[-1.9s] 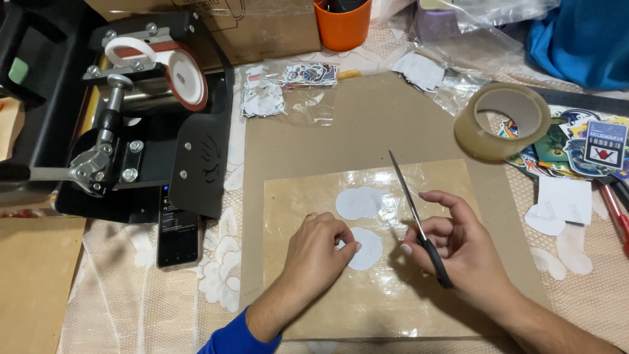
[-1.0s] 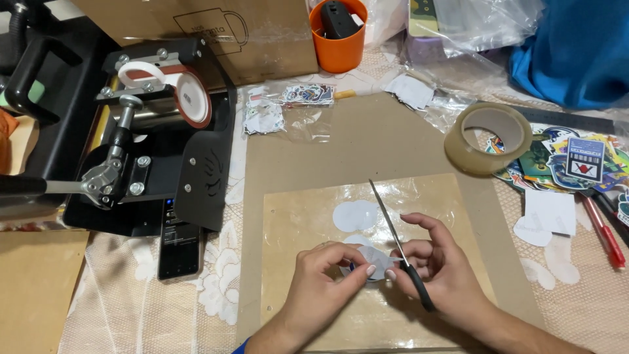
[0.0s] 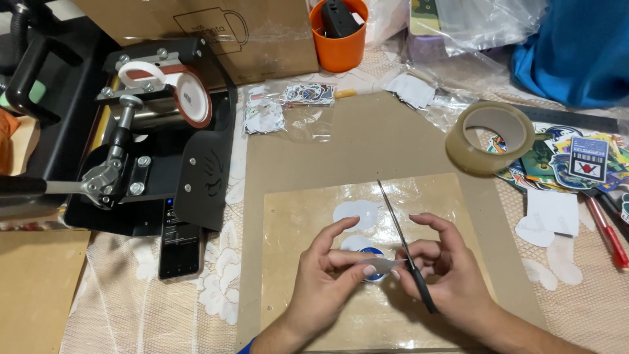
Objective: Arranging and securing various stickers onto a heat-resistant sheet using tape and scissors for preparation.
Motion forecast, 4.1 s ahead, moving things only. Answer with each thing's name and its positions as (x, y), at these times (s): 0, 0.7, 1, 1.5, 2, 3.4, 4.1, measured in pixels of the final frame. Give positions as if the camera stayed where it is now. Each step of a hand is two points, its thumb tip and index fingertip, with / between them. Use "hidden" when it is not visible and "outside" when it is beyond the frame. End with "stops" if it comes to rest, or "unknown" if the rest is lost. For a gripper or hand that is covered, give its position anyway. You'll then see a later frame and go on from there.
black-handled scissors: (408, 256) (406, 245) (393, 250) (384, 257) (409, 268) (384, 275) (411, 233)
round NASA sticker: (376, 265) (343, 223) stops
left hand: (374, 265)/(358, 218) (337, 233)/(325, 201) (335, 231)/(333, 226) (352, 241)/(354, 240) (328, 244)/(334, 229) (338, 265)/(331, 247) (326, 240)/(321, 213)
right hand: (395, 274)/(412, 220) (393, 269)/(420, 204) (392, 276)/(405, 228) (389, 277)/(379, 253) (393, 311)/(398, 286) (382, 294)/(382, 274) (411, 248)/(419, 229)

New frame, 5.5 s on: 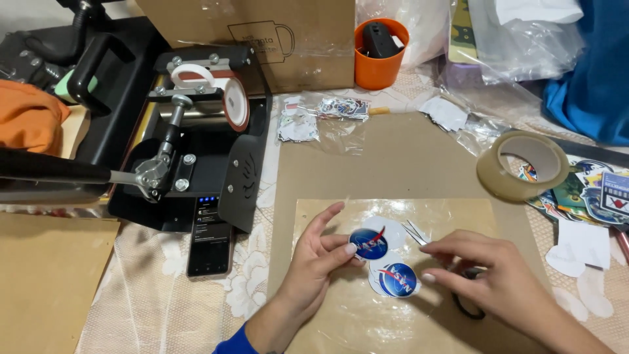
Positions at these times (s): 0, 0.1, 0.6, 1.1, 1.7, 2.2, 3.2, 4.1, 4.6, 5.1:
black-handled scissors: (437, 258) (437, 258) (437, 258) (437, 258) (437, 258) (437, 258) (415, 329) (409, 321) (477, 240) (479, 234)
round NASA sticker: (369, 244) (365, 241) (319, 246) (322, 211) stops
left hand: (356, 248)/(342, 206) (353, 245)/(339, 207) (313, 250)/(276, 205) (332, 255)/(285, 203) (330, 254)/(303, 207) (299, 239)/(302, 232) (370, 300)/(383, 289) (372, 290)/(383, 290) (343, 239)/(371, 227) (341, 241)/(374, 230)
right hand: (426, 278)/(419, 257) (389, 267)/(386, 242) (332, 241)/(334, 243) (330, 208)/(336, 191) (328, 210)/(337, 188) (411, 210)/(414, 202) outside/(412, 338) (389, 345)/(398, 325) (460, 271)/(471, 239) (462, 272)/(476, 240)

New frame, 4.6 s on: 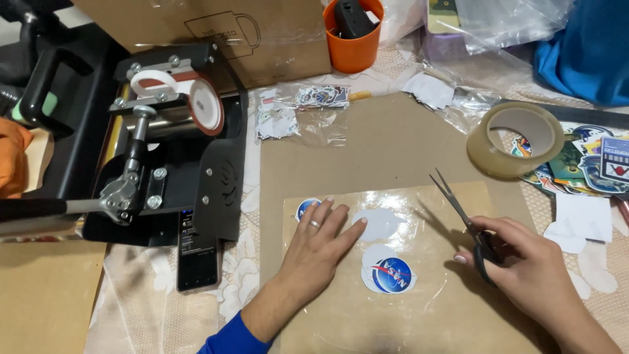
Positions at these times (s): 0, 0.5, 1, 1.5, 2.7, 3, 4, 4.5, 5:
black-handled scissors: (471, 228) (472, 226) (398, 230) (371, 217) (353, 182) (395, 219) (439, 214) (455, 197) (455, 197)
round Volkswagen sticker: (368, 225) (369, 225) (351, 247) (339, 235) (339, 207) stops
left hand: (333, 237)/(361, 222) (332, 239)/(365, 224) (345, 252)/(354, 244) (334, 240)/(322, 222) (364, 254)/(341, 208) (336, 232)/(332, 213) (361, 242)/(368, 227) (356, 242)/(377, 217) (372, 237)/(379, 222)
right hand: (458, 259)/(468, 224) (460, 260)/(473, 224) (375, 252)/(382, 242) (352, 231)/(366, 223) (353, 200)/(363, 195) (395, 233)/(398, 225) (454, 242)/(446, 202) (410, 228)/(406, 207) (407, 236)/(409, 207)

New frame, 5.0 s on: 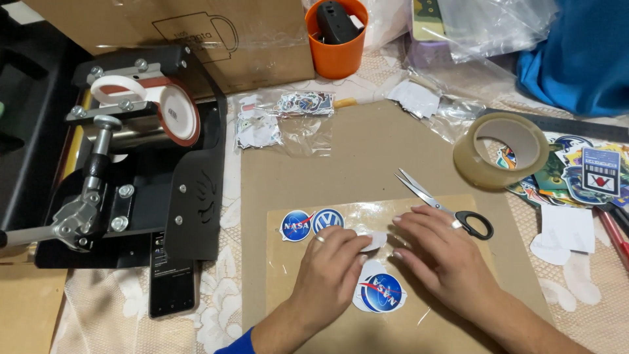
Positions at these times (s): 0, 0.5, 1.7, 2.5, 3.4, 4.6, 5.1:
round NASA sticker: (371, 241) (393, 273) (389, 288) (390, 291) (392, 309) (392, 305) (393, 313)
left hand: (361, 256)/(368, 240) (359, 284)/(363, 262) (374, 299)/(381, 293) (386, 302)/(388, 294) (370, 304)/(376, 301) (385, 308)/(391, 306) (373, 304)/(376, 294)
right hand: (397, 253)/(398, 223) (414, 297)/(403, 287) (412, 313)/(404, 311) (413, 320)/(402, 311) (408, 326)/(401, 321) (407, 325)/(400, 316) (410, 331)/(402, 324)

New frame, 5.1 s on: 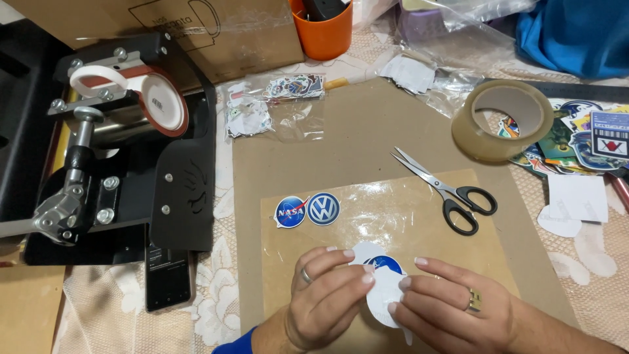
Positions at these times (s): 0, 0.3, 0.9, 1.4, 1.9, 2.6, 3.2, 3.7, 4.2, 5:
round NASA sticker: (387, 296) (385, 292) (376, 243) (371, 204) (357, 203) (358, 199) (357, 200) (349, 202) (354, 201) (352, 194)
left hand: (365, 288)/(367, 277) (360, 299)/(369, 294) (372, 256)/(364, 242) (352, 233)/(337, 225) (372, 249)/(349, 205) (379, 254)/(352, 204) (336, 234)/(318, 212) (361, 248)/(340, 200) (337, 278)/(321, 224) (221, 328)/(230, 296)
right hand: (405, 314)/(397, 307) (408, 313)/(398, 307) (391, 243)/(388, 231) (384, 194)/(383, 190) (370, 193)/(375, 180) (371, 193)/(375, 179) (353, 203)/(364, 182) (365, 208)/(356, 200) (364, 208)/(362, 202) (434, 222)/(444, 188)

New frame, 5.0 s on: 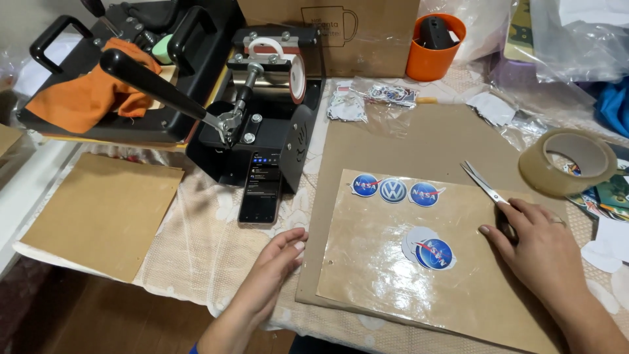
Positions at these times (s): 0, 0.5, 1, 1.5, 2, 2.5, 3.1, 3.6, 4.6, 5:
black-handled scissors: (498, 201) (502, 215) (550, 212) (547, 213) (526, 222) (538, 232) stops
glossy tan heat-resistant sheet: (442, 256) (435, 257) (428, 247) (421, 235) (418, 241) (414, 231) stops
roll of clear packing tape: (567, 162) (567, 162) (567, 162) (567, 162) (567, 162) (566, 162) (496, 144) (489, 132) (460, 158) (468, 165)
left hand: (301, 245)/(306, 231) (340, 239)/(317, 209) (334, 222)/(337, 207) (333, 216)/(324, 197) (380, 257)/(364, 208) (383, 253)/(367, 208) (483, 166)/(483, 117) (469, 161)/(459, 142) (484, 218)/(451, 103) (487, 223)/(459, 102)
right hand: (486, 229)/(501, 206) (498, 230)/(499, 212) (536, 217)/(528, 212) (526, 216)/(530, 223) (503, 235)/(524, 214) (545, 192)/(555, 173) (465, 206)/(484, 171) (455, 189)/(468, 169) (474, 223)/(510, 179) (488, 230)/(533, 183)

